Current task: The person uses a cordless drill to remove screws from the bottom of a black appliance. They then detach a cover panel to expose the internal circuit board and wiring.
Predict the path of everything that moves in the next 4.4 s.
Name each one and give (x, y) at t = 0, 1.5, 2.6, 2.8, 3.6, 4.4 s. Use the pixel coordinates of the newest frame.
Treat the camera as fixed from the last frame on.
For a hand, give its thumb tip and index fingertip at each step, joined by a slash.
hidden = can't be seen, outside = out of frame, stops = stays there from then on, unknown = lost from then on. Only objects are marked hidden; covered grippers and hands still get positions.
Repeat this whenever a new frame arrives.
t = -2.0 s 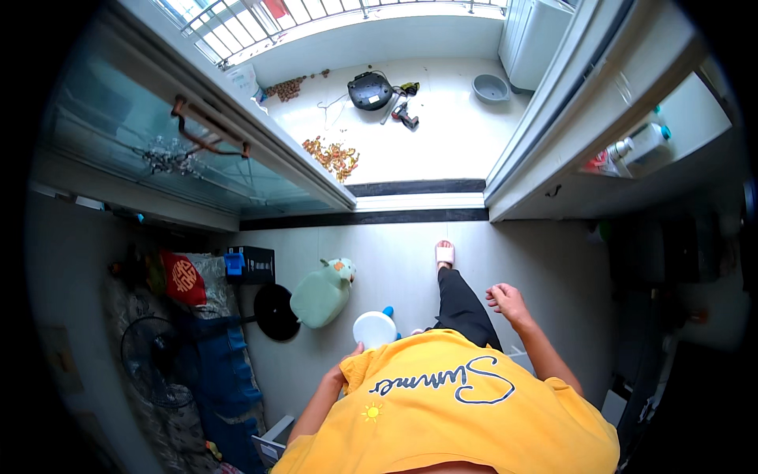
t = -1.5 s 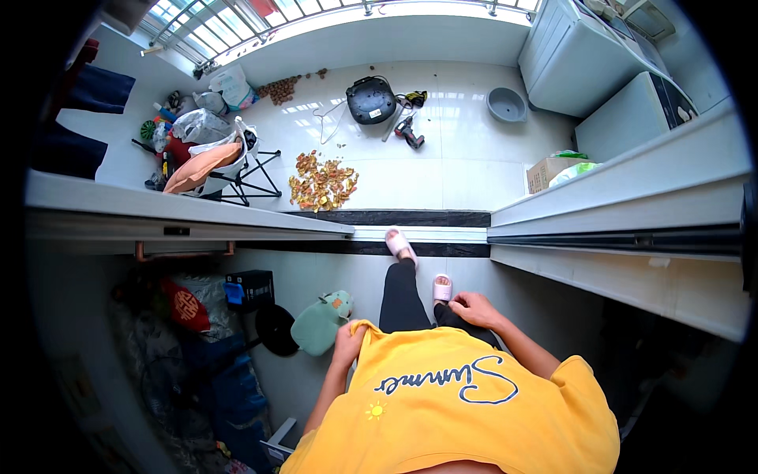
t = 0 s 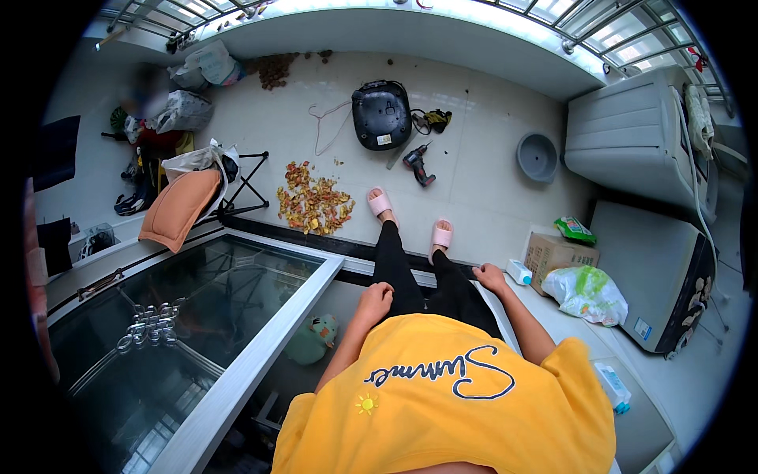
red and black cordless drill: (417, 164) (417, 164) (417, 164) (417, 164) (419, 162) (386, 124)
left hand: (389, 293)/(390, 291) (379, 210)/(372, 202) (339, 142)/(343, 143) (339, 147)/(342, 149) (346, 126)/(355, 128) (354, 134)/(365, 133)
right hand: (472, 269)/(480, 275) (473, 200)/(479, 202) (449, 144)/(452, 143) (432, 162)/(435, 163) (420, 172)/(430, 163) (396, 140)/(390, 136)

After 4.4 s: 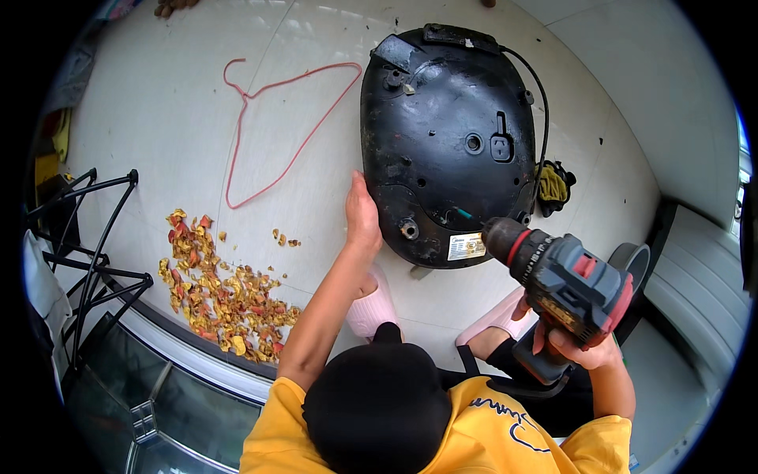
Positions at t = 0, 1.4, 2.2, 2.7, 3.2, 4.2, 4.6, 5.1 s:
red and black cordless drill: (561, 290) (514, 245) (497, 214) (503, 217) (491, 215) (495, 229) (474, 186) (451, 140)
left hand: (352, 171)/(379, 167) (361, 189)/(383, 181) (369, 185)/(390, 180) (372, 183)/(394, 178) (371, 179)/(391, 175) (466, 240)/(472, 187) (472, 225)/(456, 182) (394, 220)/(373, 172)
right hand: (549, 338)/(529, 306) (497, 295)/(491, 272) (469, 246)/(471, 246) (491, 254)/(486, 227) (522, 244)/(501, 221) (554, 215)/(534, 145) (437, 197)/(496, 199) (478, 224)/(493, 159)

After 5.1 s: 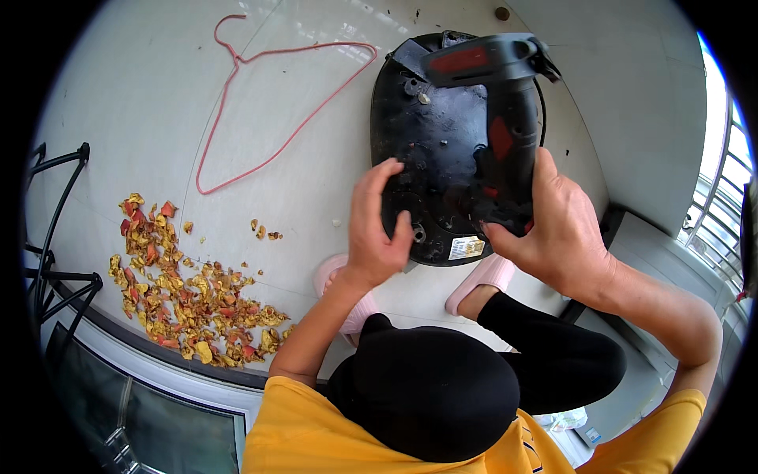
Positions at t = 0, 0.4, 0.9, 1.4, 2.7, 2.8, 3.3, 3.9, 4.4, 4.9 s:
red and black cordless drill: (503, 148) (491, 139) (499, 146) (518, 139) (454, 257) (449, 259) (475, 243) (498, 225) (509, 188) (523, 194)
left hand: (403, 214)/(393, 162) (389, 166)/(391, 160) (381, 166)/(394, 162) (381, 164)/(397, 159) (454, 205)/(474, 167) (459, 206)/(472, 171) (464, 203)/(474, 164) (380, 158)/(395, 154) (410, 173)/(385, 145) (480, 218)/(489, 173)
right hand: (504, 225)/(525, 168) (510, 224)/(532, 183) (515, 223)/(537, 175) (512, 209)/(538, 184) (496, 225)/(471, 231) (503, 233)/(460, 221) (493, 202)/(510, 207) (499, 220)/(511, 162) (534, 203)/(486, 215) (549, 218)/(581, 124)

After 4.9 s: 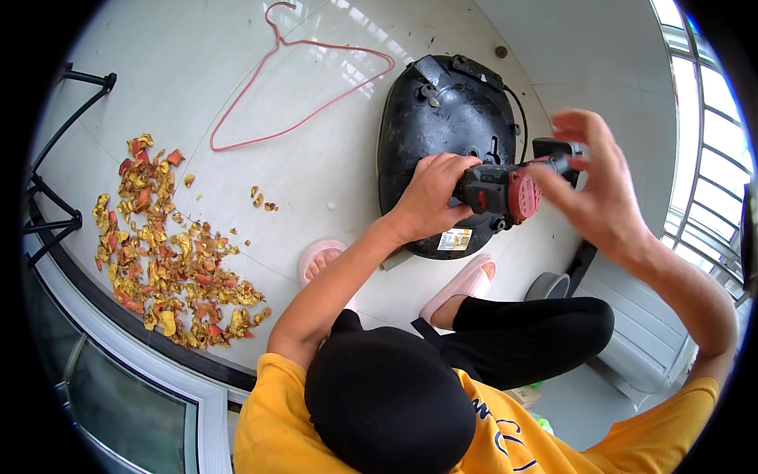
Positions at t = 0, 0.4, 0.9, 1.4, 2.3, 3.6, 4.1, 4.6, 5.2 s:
red and black cordless drill: (507, 187) (510, 186) (501, 147) (493, 207) (479, 223) (506, 165) (497, 140) (463, 246) (473, 212)
left hand: (468, 209)/(479, 166) (469, 212)/(481, 164) (389, 151)/(396, 154) (412, 163)/(391, 134) (447, 200)/(465, 163) (468, 204)/(470, 156) (433, 189)/(435, 144) (444, 205)/(467, 167) (442, 195)/(453, 157)
right hand: (531, 187)/(556, 119) (489, 168)/(499, 194) (477, 171)/(500, 168) (516, 189)/(485, 201) (483, 193)/(509, 183) (537, 164)/(565, 113) (496, 187)/(511, 164) (499, 223)/(462, 207) (474, 196)/(493, 173)

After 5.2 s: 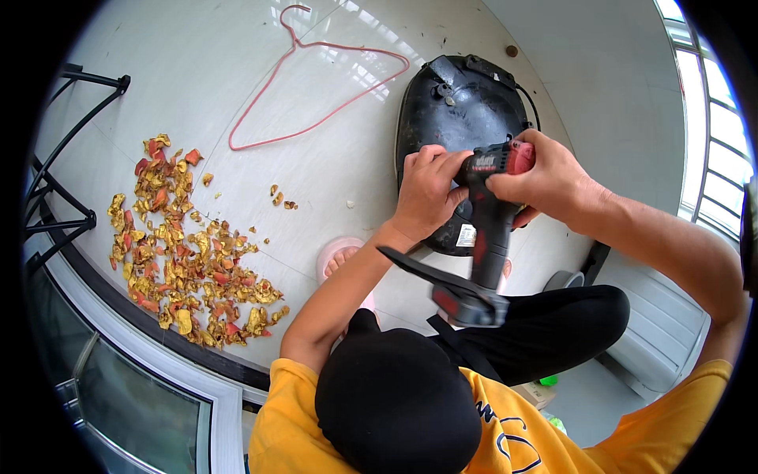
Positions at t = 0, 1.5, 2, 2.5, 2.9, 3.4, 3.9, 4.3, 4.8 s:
red and black cordless drill: (491, 207) (462, 245) (467, 227) (531, 171) (519, 155) (474, 167) (487, 233) (512, 211) (481, 123)
left hand: (460, 192)/(471, 154) (455, 205)/(477, 165) (466, 192)/(468, 163) (464, 207)/(473, 152) (483, 197)/(479, 152) (414, 172)/(414, 145) (456, 200)/(481, 166) (472, 203)/(485, 157) (491, 190)/(486, 137)
right hand: (493, 190)/(510, 169) (497, 211)/(473, 213) (479, 172)/(502, 209) (515, 214)/(494, 212) (539, 152)/(565, 121) (527, 194)/(507, 161) (518, 241)/(480, 177) (504, 217)/(516, 180) (510, 204)/(486, 146)

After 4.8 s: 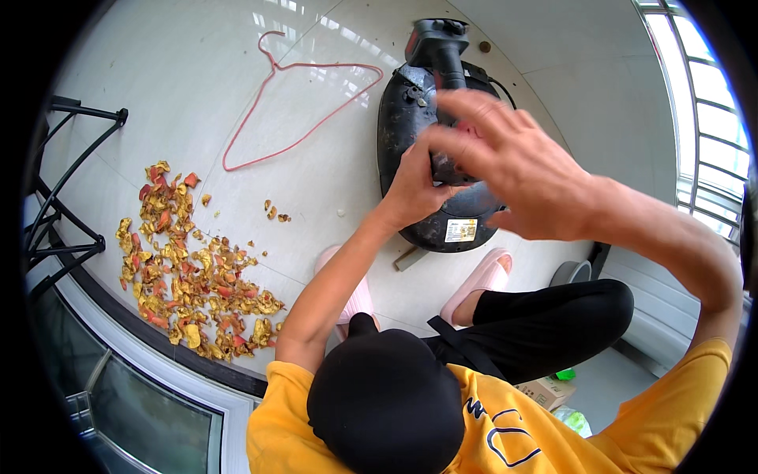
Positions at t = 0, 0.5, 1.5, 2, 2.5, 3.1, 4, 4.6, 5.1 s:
red and black cordless drill: (450, 118) (446, 147) (488, 189) (476, 128) (468, 132) (474, 238) (491, 122) (508, 116) (574, 189)
left hand: (468, 182)/(456, 131) (431, 188)/(429, 151) (504, 219)/(510, 203) (451, 203)/(461, 156) (456, 202)/(454, 156) (433, 168)/(474, 183) (418, 206)/(426, 207) (386, 165)/(385, 153) (381, 168)/(382, 162)
right hand: (481, 190)/(442, 135) (508, 174)/(488, 135) (468, 199)/(501, 138) (479, 182)/(460, 191) (470, 194)/(489, 177) (477, 206)/(458, 197) (489, 194)/(472, 190) (511, 183)/(499, 183) (587, 219)/(595, 177)

